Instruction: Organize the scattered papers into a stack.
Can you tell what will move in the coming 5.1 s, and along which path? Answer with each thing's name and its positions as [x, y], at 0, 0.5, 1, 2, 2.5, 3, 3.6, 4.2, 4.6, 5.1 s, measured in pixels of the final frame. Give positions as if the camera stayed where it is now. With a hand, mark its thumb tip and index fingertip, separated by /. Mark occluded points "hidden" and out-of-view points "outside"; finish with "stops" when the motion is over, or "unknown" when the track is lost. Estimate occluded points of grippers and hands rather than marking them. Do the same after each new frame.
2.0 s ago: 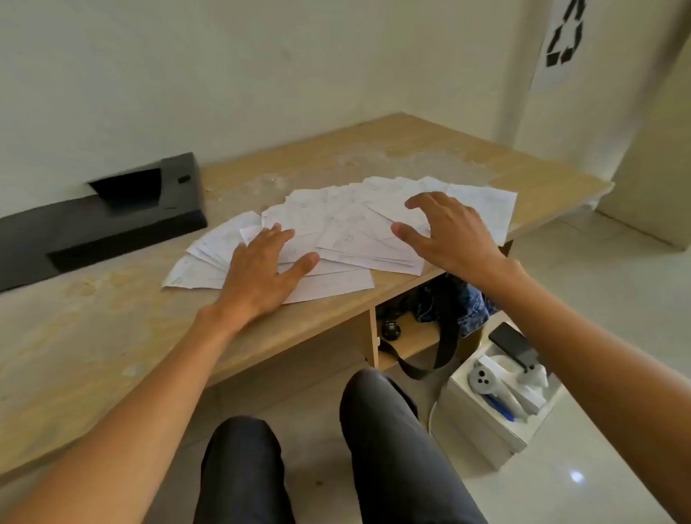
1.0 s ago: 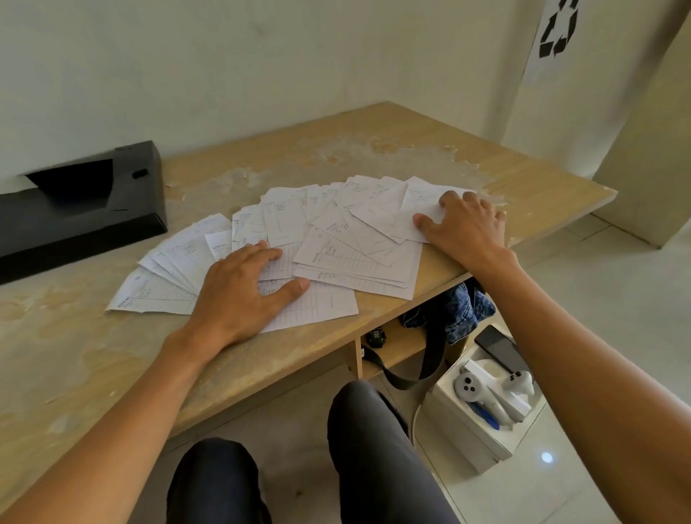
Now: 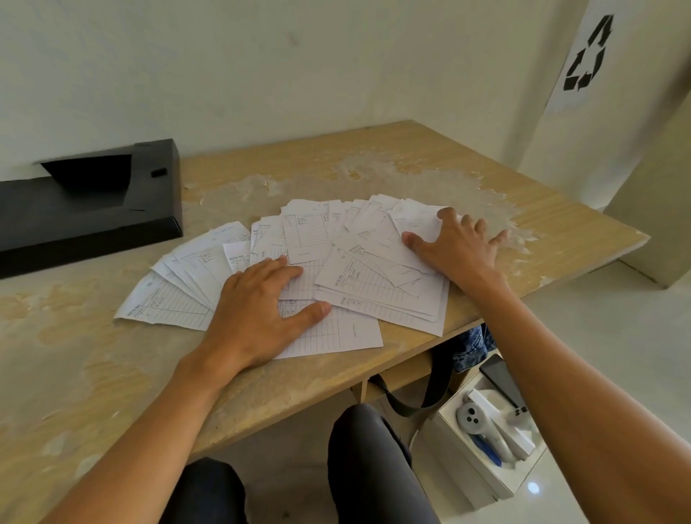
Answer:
left hand: [330, 305]/[303, 262] [327, 305]/[304, 262] [329, 305]/[304, 263] [346, 313]/[304, 264] [345, 311]/[304, 263] [343, 311]/[302, 263] [344, 311]/[303, 263] [335, 321]/[299, 266] [331, 327]/[294, 274] [332, 327]/[293, 274]
right hand: [404, 234]/[442, 215] [410, 233]/[449, 208] [399, 232]/[433, 214] [393, 254]/[395, 217] [384, 263]/[381, 218] [378, 277]/[378, 235] [375, 289]/[384, 247] [377, 292]/[391, 261] [378, 297]/[387, 258] [377, 297]/[385, 260]

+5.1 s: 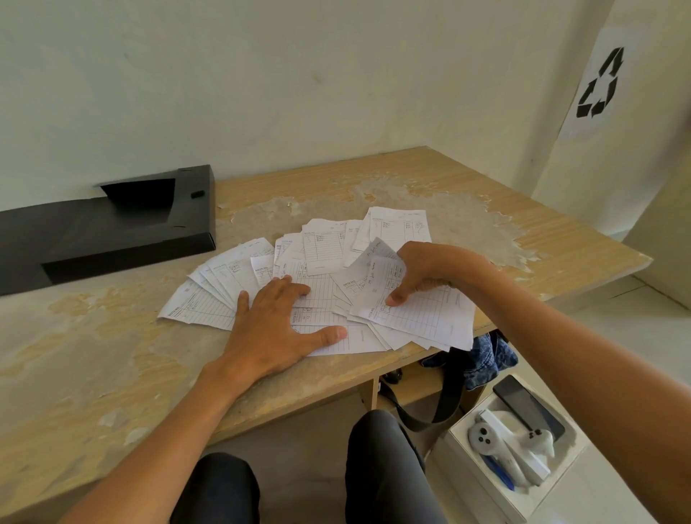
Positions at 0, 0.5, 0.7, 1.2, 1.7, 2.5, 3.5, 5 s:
bunch of white paper slips: [327, 283] [330, 278] [330, 276] [328, 272] [317, 275] [307, 282] [301, 286] [300, 300]
left hand: [342, 331]/[310, 285] [337, 325]/[308, 281] [334, 322]/[305, 279] [324, 341]/[286, 275] [320, 338]/[286, 277] [317, 336]/[287, 275] [320, 334]/[272, 259] [317, 330]/[268, 260]
right hand: [385, 308]/[394, 276] [410, 266]/[412, 258] [417, 245]/[423, 241] [428, 229]/[451, 219] [384, 237]/[397, 216] [351, 245]/[353, 211] [331, 265]/[326, 237] [297, 296]/[308, 280]

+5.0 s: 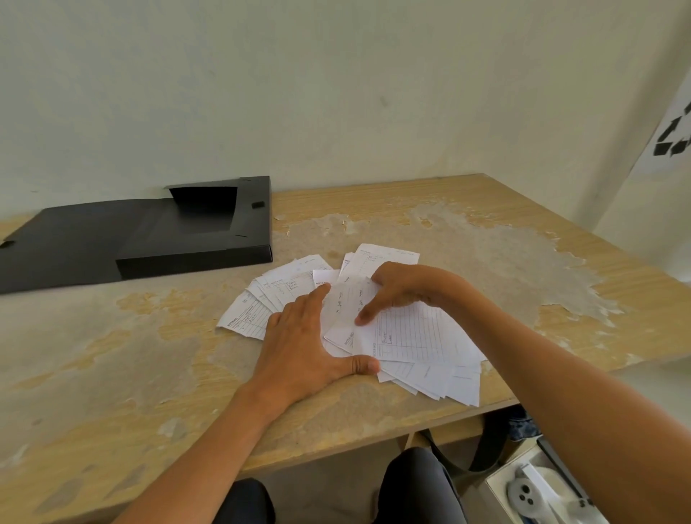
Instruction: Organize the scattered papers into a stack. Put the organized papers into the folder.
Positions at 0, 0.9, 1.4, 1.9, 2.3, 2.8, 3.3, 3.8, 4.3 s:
bunch of white paper slips: [358, 326] [361, 299] [357, 300] [364, 296] [369, 282] [358, 249] [356, 259] [349, 276] [343, 274]
left hand: [380, 364]/[329, 281] [313, 312]/[256, 278] [316, 308]/[262, 262] [347, 275]/[340, 265] [358, 278]/[352, 259] [346, 253]/[345, 225] [355, 272]/[341, 238] [348, 256]/[337, 233] [338, 232]/[321, 193]
right hand: [355, 321]/[365, 304] [420, 257]/[434, 260] [401, 274]/[418, 254] [390, 268]/[407, 253] [386, 255]/[422, 241] [377, 248]/[373, 229] [366, 267]/[362, 247] [362, 258]/[360, 236] [358, 237]/[380, 187]

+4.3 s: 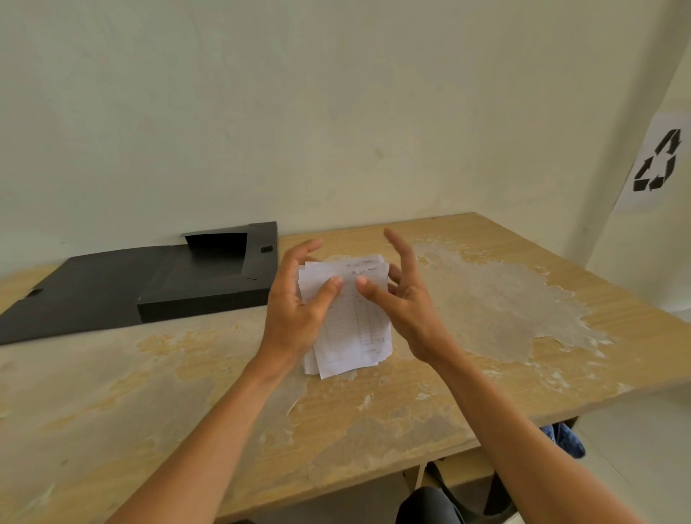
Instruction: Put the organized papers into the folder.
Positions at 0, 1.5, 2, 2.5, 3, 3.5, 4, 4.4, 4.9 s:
bunch of white paper slips: [347, 314] [351, 318] [328, 298] [306, 332] [303, 330] [298, 332] [291, 336] [277, 341] [228, 296]
left hand: [341, 277]/[325, 244] [364, 297]/[356, 249] [299, 276]/[303, 266] [291, 322]/[279, 313] [285, 321]/[277, 312] [281, 322]/[273, 307] [271, 326]/[266, 315] [261, 335]/[258, 317] [222, 294]/[235, 288]
right hand: [359, 281]/[377, 236] [349, 325]/[346, 309] [359, 298]/[357, 287] [328, 311]/[336, 306] [341, 294]/[324, 310] [339, 301]/[331, 286] [316, 314]/[328, 297] [305, 323]/[305, 319] [260, 309]/[260, 307]

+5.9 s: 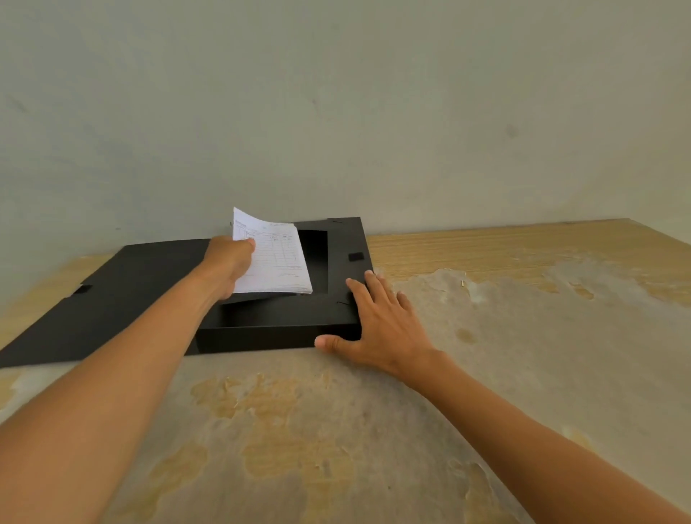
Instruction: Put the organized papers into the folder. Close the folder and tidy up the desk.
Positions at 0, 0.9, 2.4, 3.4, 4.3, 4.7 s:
bunch of white paper slips: [270, 258] [313, 273] [313, 272] [313, 272] hidden hidden
black box folder: [259, 297] [259, 297] [259, 297] [240, 277] [299, 274] [301, 281]
left hand: [253, 241]/[252, 243] [296, 263]/[299, 265] [67, 342]/[8, 348] [73, 195]/[62, 165] [375, 298]/[374, 277] [367, 276]/[375, 268]
right hand: [317, 338]/[349, 274] [317, 337]/[348, 277] [315, 345]/[347, 300] [313, 340]/[362, 288] [358, 338]/[396, 269] [361, 328]/[378, 284]

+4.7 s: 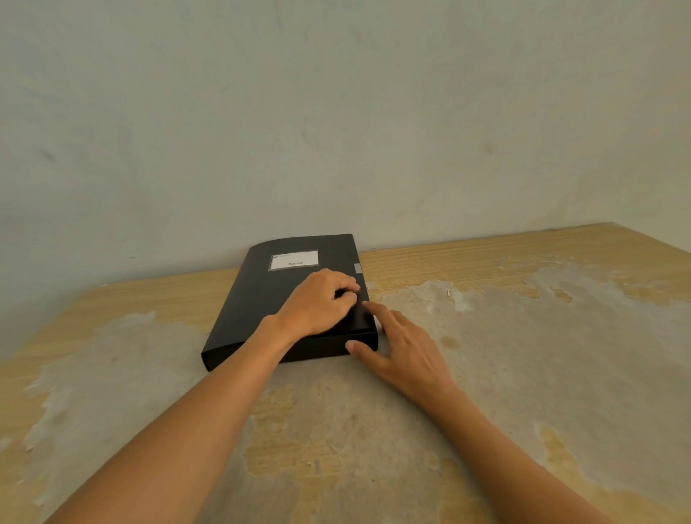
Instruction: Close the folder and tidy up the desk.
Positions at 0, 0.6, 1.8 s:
left hand: [355, 291]/[363, 284] [365, 277]/[360, 260] [371, 271]/[356, 246]
right hand: [348, 339]/[364, 298] [345, 337]/[347, 302] [349, 338]/[356, 300]

